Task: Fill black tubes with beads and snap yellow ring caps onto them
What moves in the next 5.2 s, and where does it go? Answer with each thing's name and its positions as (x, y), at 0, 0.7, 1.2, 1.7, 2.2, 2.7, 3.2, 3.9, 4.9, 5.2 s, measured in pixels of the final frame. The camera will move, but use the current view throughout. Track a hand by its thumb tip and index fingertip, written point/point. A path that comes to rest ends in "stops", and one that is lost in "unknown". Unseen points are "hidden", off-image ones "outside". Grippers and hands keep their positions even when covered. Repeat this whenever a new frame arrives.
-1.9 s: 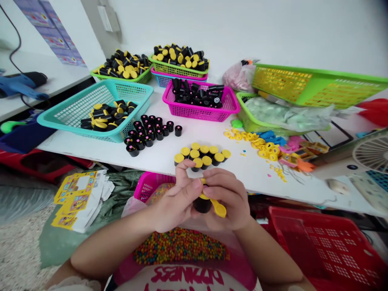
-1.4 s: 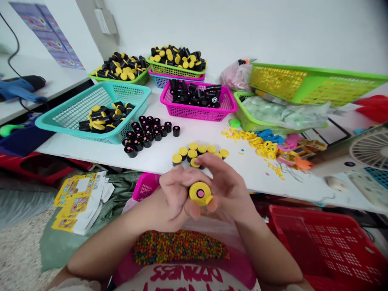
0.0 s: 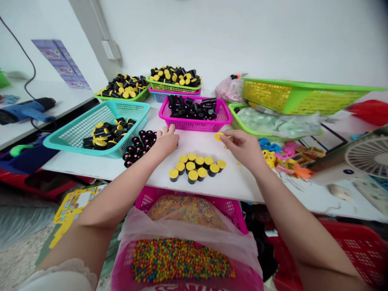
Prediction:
black tube: (176, 143) (193, 186) (179, 203) (190, 210) (188, 217) (197, 225) hidden hidden hidden hidden
yellow ring cap: (219, 137) (203, 176) (189, 198) (194, 195) (194, 204) (197, 225) (182, 208) hidden hidden hidden
bunch of yellow-capped black tubes: (200, 167) (200, 167) (200, 167) (200, 167) (200, 167) (200, 167) (200, 167) (200, 162) (205, 140) (205, 140)
black tube: (166, 140) (166, 140) (166, 140) (166, 140) (166, 140) (166, 140) (166, 140) (166, 140) (169, 138) (186, 163)
yellow ring cap: hidden hidden hidden hidden hidden hidden hidden hidden (232, 144) (238, 150)
left hand: (177, 145)/(178, 139) (205, 195)/(194, 147) (187, 205)/(187, 192) (185, 195)/(188, 182) (184, 196)/(188, 184) (189, 224)/(198, 201) unknown
right hand: (222, 136)/(220, 134) (212, 179)/(204, 172) (200, 205)/(190, 198) (202, 204)/(195, 198) (194, 223)/(195, 208) (210, 250)/(203, 222) (190, 209)/(182, 179) (200, 180)/(201, 154) (232, 146)/(230, 144) (238, 152)/(236, 151)

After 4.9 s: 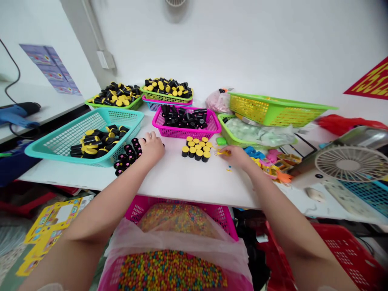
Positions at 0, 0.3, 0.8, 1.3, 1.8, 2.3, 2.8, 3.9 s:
black tube: (162, 146) (178, 171) (189, 189) (180, 198) (184, 216) (191, 213) (196, 181) (193, 172)
yellow ring cap: (222, 153) (227, 158) (211, 173) (186, 197) (183, 206) (190, 199) (194, 175) (194, 166)
black tube: hidden hidden (155, 154) (155, 154) (155, 154) (155, 154) (155, 154) (185, 188)
left hand: (163, 146)/(159, 143) (179, 172)/(173, 164) (193, 196)/(188, 187) (185, 205)/(180, 194) (186, 194)/(186, 198) (180, 198)/(186, 191) (173, 167)/(171, 159) (189, 193)/(185, 186)
right hand: (222, 155)/(220, 152) (227, 161)/(225, 159) (214, 173)/(211, 171) (190, 191)/(188, 193) (184, 221)/(185, 202) (192, 212)/(202, 193) (195, 184)/(191, 175) (212, 176)/(206, 173)

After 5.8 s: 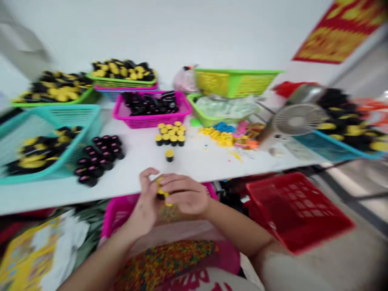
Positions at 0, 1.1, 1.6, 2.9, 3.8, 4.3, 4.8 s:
black tube: (161, 195) (149, 197) (157, 163) stops
yellow ring cap: (162, 185) (156, 198) (158, 159) stops
black tube: hidden hidden hidden (139, 163) (154, 197) (153, 201) (156, 195)
yellow ring cap: hidden hidden (204, 131) (169, 151) (153, 188) (149, 193) (153, 186)
left hand: (153, 183)/(153, 176) (158, 201)/(167, 191) (165, 166)/(154, 147) (142, 165)/(134, 160) (138, 186)/(142, 174) (143, 180)/(144, 173) (144, 173)/(153, 167)
right hand: (161, 203)/(152, 202) (155, 206)/(151, 188) (208, 131)/(202, 127) (176, 148)/(168, 143) (148, 205)/(138, 190) (160, 196)/(141, 191) (159, 194)/(145, 183)

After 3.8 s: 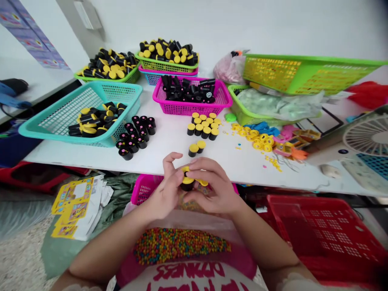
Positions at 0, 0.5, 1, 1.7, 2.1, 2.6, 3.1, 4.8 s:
black tube: (187, 184) (190, 186) (194, 180) (187, 184) (188, 173) (187, 156) stops
yellow ring cap: (188, 175) (188, 177) (194, 171) (195, 183) (196, 172) (188, 150) stops
left hand: (179, 170)/(180, 159) (182, 165)/(179, 158) (185, 159)/(190, 155) (197, 192)/(203, 171) (191, 180)/(194, 158) (193, 160)/(183, 136) (143, 145)/(135, 138) unknown
right hand: (187, 191)/(186, 175) (196, 185)/(186, 176) (195, 183)/(189, 170) (191, 184)/(184, 180) (202, 177)/(192, 164) (244, 134)/(242, 138) unknown

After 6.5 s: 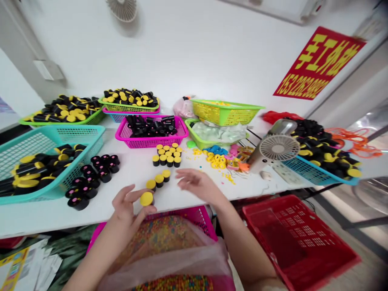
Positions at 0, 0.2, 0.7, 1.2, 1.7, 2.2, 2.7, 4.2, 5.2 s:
black tube: (147, 205) (144, 200) (146, 196) stops
yellow ring cap: (147, 198) (143, 194) (139, 193) stops
black tube: hidden hidden hidden (77, 207) (132, 203) (153, 205) (142, 214) (142, 239) (140, 201)
yellow ring cap: hidden hidden hidden hidden (205, 155) (156, 191) (144, 210) (140, 239) (140, 195)
left hand: (149, 204)/(141, 190) (150, 195)/(136, 179) (110, 192)/(99, 183) (87, 206)/(71, 196) (143, 203)/(134, 196) (163, 208)/(153, 201) (143, 212)/(144, 196) (140, 248)/(144, 227) (147, 199)/(135, 181)
right hand: (180, 185)/(176, 171) (208, 158)/(207, 154) (209, 160)/(209, 161) unknown

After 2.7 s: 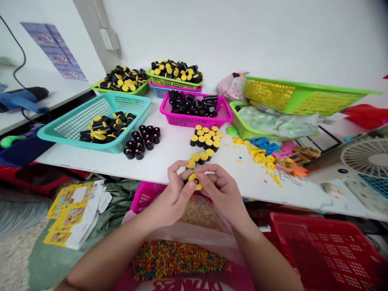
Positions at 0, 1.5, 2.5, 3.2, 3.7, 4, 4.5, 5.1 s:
black tube: (192, 184) (197, 207) (179, 173) (188, 168) stops
yellow ring cap: (195, 182) (198, 206) (180, 168) (188, 164) stops
black tube: hidden hidden hidden (128, 153) (149, 167) (175, 183) (181, 196) (192, 208)
yellow ring cap: hidden hidden hidden (240, 140) (229, 153) (184, 181) (182, 188) (191, 194)
left hand: (192, 183)/(191, 169) (195, 214)/(198, 197) (184, 173)/(176, 154) (134, 159)/(127, 148) (155, 171)/(146, 164) (188, 190)/(177, 178) (178, 180)/(177, 171) (182, 181)/(190, 174)
right hand: (200, 175)/(196, 173) (206, 217)/(197, 181) (238, 138)/(237, 138) (240, 142)/(239, 140) (235, 159)/(228, 154) (201, 190)/(186, 181) (186, 209)/(184, 188) (197, 226)/(198, 197)

